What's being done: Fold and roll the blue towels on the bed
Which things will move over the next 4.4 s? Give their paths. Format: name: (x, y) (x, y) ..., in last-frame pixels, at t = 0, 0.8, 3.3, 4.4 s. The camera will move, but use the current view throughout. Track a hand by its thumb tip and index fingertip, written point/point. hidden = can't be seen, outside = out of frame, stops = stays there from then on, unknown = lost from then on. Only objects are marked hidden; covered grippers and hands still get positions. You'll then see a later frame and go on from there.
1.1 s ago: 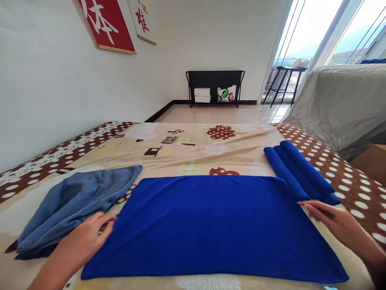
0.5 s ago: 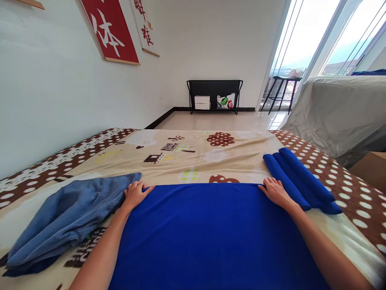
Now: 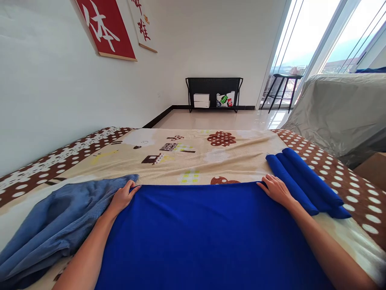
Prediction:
left hand: (140, 187)/(134, 188) (160, 187)/(161, 180) unknown
right hand: (259, 183)/(262, 184) (245, 181)/(247, 175) unknown

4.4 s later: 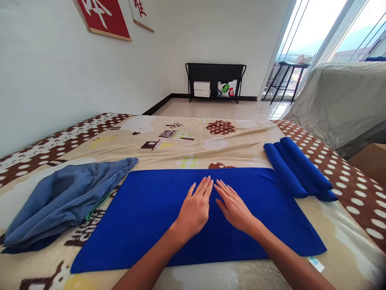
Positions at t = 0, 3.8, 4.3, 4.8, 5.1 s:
royal blue towel: (204, 213) hidden (246, 203) (238, 192) (232, 198)

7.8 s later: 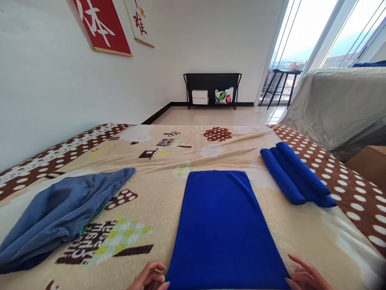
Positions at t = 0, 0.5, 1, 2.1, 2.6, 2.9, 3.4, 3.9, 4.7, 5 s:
royal blue towel: hidden hidden (224, 226) (221, 216) stops

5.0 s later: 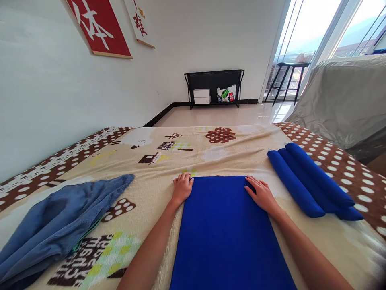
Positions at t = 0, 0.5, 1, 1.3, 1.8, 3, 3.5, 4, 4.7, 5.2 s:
royal blue towel: (226, 229) (226, 228) (228, 231) (230, 245) (229, 246) (229, 243) (229, 241) (229, 240) (229, 237) (229, 245)
left hand: (194, 181)/(192, 176) (215, 189)/(217, 178) (206, 186)/(203, 175) (216, 229)/(226, 208) (193, 287)/(199, 260) outside/(191, 267) unknown
right hand: (246, 187)/(245, 179) (235, 192)/(232, 181) (241, 188)/(243, 177) (237, 228)/(235, 208) (277, 288)/(272, 258) outside/(273, 266) unknown

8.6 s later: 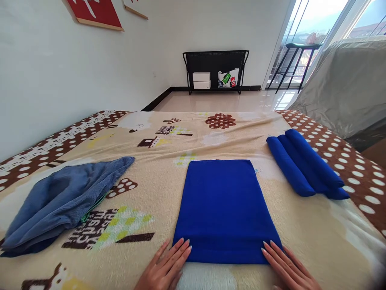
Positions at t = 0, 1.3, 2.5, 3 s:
left hand: (178, 267)/(192, 251) (215, 249)/(224, 242) (186, 233)/(189, 214) (196, 227)/(199, 209)
right hand: (272, 280)/(264, 252) (244, 252)/(233, 243) (257, 239)/(262, 215) (250, 232)/(253, 210)

